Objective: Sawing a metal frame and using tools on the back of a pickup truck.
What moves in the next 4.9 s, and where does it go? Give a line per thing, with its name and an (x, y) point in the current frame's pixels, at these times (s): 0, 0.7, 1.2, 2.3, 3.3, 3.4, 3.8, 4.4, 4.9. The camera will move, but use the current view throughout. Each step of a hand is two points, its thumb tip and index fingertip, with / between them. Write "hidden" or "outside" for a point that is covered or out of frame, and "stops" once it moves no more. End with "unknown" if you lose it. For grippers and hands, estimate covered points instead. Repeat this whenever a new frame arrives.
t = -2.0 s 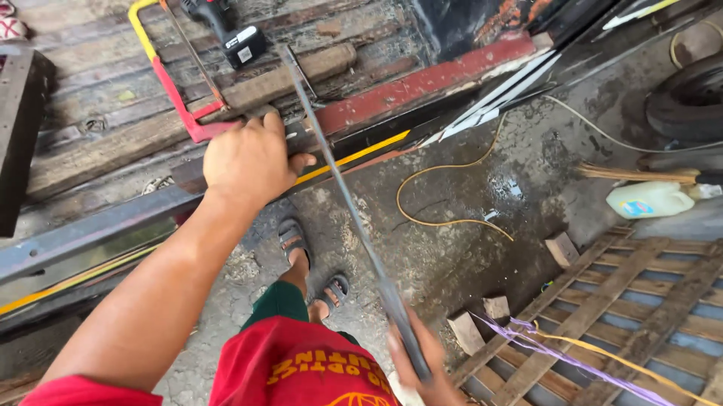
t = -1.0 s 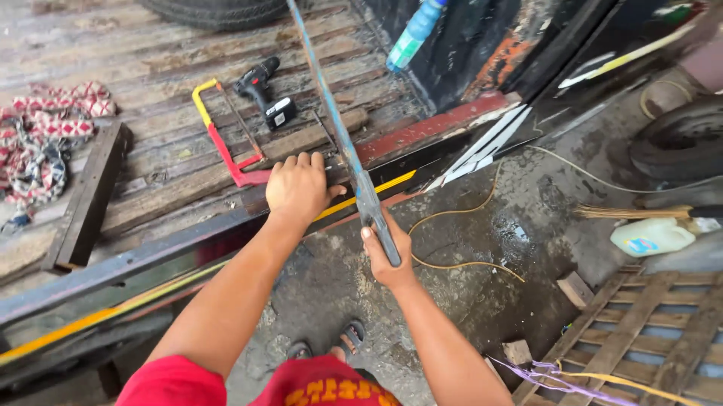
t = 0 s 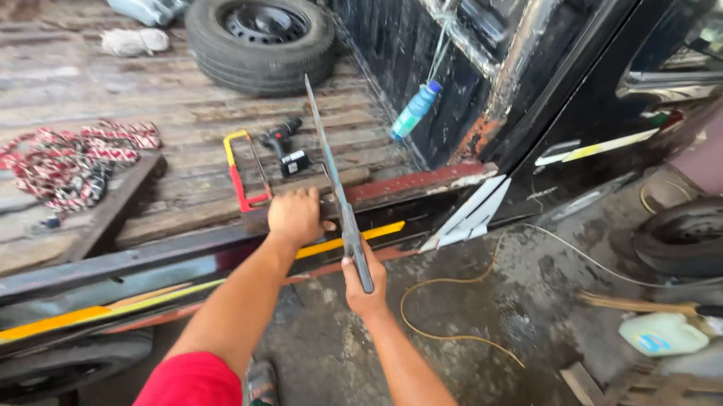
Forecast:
blue-bladed hand saw: (339, 192) (348, 222) (338, 193) (337, 204) (367, 292) (343, 232) (334, 203) (362, 288) (338, 226)
short dark wooden block: (294, 215) (296, 218) (295, 220) (289, 221) (289, 224) stops
left hand: (333, 230)/(309, 199) (337, 232)/(312, 204) (336, 233)/(312, 204) (334, 235)/(307, 209) (334, 237)/(306, 208) (335, 241)/(308, 211) (334, 247)/(306, 220) (332, 242)/(306, 217) (330, 242)/(303, 216)
right hand: (348, 262)/(356, 237) (362, 301)/(369, 275) (351, 268)/(357, 243) (352, 282)/(359, 252) (395, 388)/(402, 353) (359, 308)/(365, 277) (354, 284)/(361, 252) (384, 388)/(396, 353) (356, 312)/(361, 283)

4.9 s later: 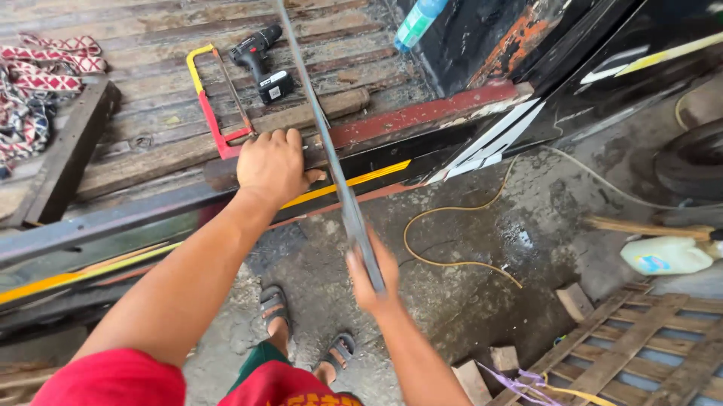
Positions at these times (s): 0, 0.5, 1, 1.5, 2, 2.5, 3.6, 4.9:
blue-bladed hand saw: (332, 158) (326, 145) (326, 146) (355, 222) (368, 257) (370, 264) (357, 231) (370, 260)
left hand: (322, 178)/(289, 147) (315, 182)/(286, 145) (319, 183)/(289, 147) (318, 180)/(291, 142) (312, 184)/(284, 149) (312, 184)/(283, 147) (316, 190)/(286, 152) (309, 187)/(280, 149)
right hand: (353, 257)/(360, 224) (342, 225)/(353, 189) (345, 226)/(354, 191) (377, 306)/(383, 268) (401, 359)/(409, 326) (400, 367)/(412, 333) (378, 322)/(386, 293) (403, 381)/(417, 341)

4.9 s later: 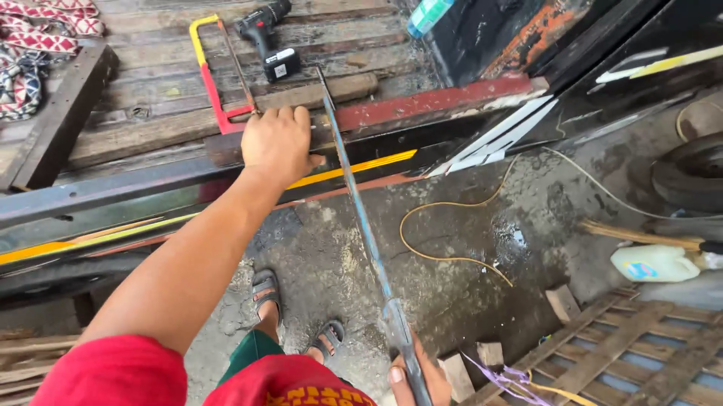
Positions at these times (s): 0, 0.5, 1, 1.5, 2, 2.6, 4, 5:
blue-bladed hand saw: (373, 248) (395, 246) (386, 227) (374, 201) (359, 186) (353, 156) (376, 206) (363, 175)
short dark wooden block: (275, 140) (278, 135) (282, 130) (282, 129) (282, 128) (285, 140) (291, 142) (295, 152)
left hand: (322, 168)/(297, 126) (323, 161)/(299, 123) (326, 156)/(303, 116) (325, 156)/(302, 117) (323, 155)/(303, 116) (328, 159)/(307, 122) (332, 166)/(311, 128) (338, 173)/(318, 136)
right hand: (395, 369)/(412, 332) (429, 375)/(447, 321) unknown

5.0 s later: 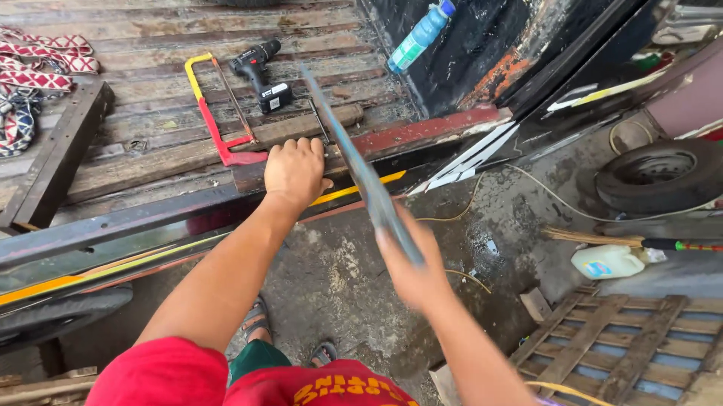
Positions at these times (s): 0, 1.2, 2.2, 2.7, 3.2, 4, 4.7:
blue-bladed hand saw: (366, 180) (391, 226) (343, 167) (341, 169) (341, 166) (363, 219) (382, 262)
short dark wooden block: (291, 170) (303, 172) (287, 189) (284, 189) (283, 184) (284, 190) (277, 188)
left hand: (332, 187)/(312, 155) (338, 186)/(320, 156) (328, 204)/(308, 174) (322, 202)/(303, 172) (322, 201)/(304, 172) (320, 202)/(303, 175) (316, 203)/(297, 175)
right hand: (387, 241)/(389, 211) (408, 287)/(414, 251) (366, 246)/(376, 216) (359, 234)/(366, 204) (365, 244)/(375, 213) (386, 291)/(396, 259) (409, 350)/(415, 316)

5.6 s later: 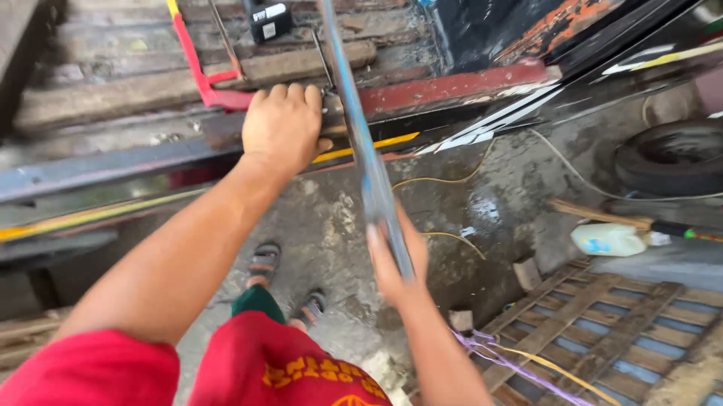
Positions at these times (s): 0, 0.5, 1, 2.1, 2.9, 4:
blue-bladed hand saw: (361, 141) (350, 120) (354, 114) (353, 119) (357, 191) (357, 183)
short dark wooden block: (280, 123) (273, 126) (278, 125) (273, 125) (268, 133) (268, 127)
right hand: (370, 238)/(380, 203) (368, 210)/(381, 172) (362, 197)/(372, 164) (366, 215)/(380, 180) (376, 290)/(390, 260) (375, 279)/(391, 247)

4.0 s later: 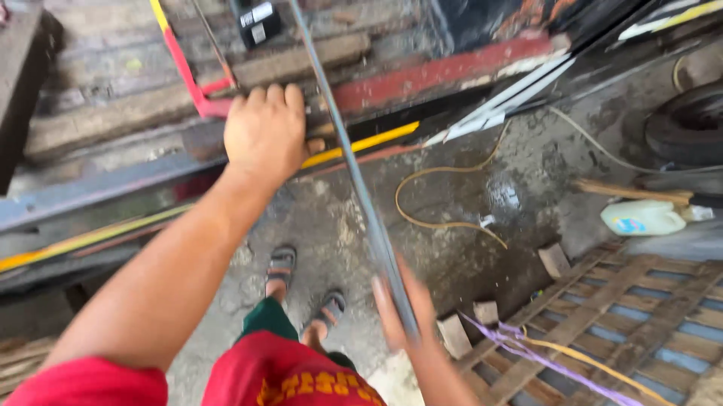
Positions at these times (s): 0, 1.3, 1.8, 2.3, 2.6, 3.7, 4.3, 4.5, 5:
blue-bladed hand saw: (357, 180) (386, 216) (377, 232) (371, 222) (367, 223) (381, 247) (355, 191) (350, 183) (419, 225)
short dark wooden block: (263, 129) (264, 114) (255, 114) (261, 110) stops
left hand: (320, 145)/(290, 102) (314, 141)/(283, 86) (312, 142)/(281, 95) (313, 136)/(285, 94) (313, 134)/(284, 89) stops
right hand: (380, 276)/(395, 243) (388, 335)/(383, 322) (394, 363)/(406, 321) (387, 323)/(400, 289) (378, 330)/(387, 300) (397, 367)/(420, 319) (371, 299)/(375, 285) (360, 291)/(364, 278) (481, 363)/(483, 349)

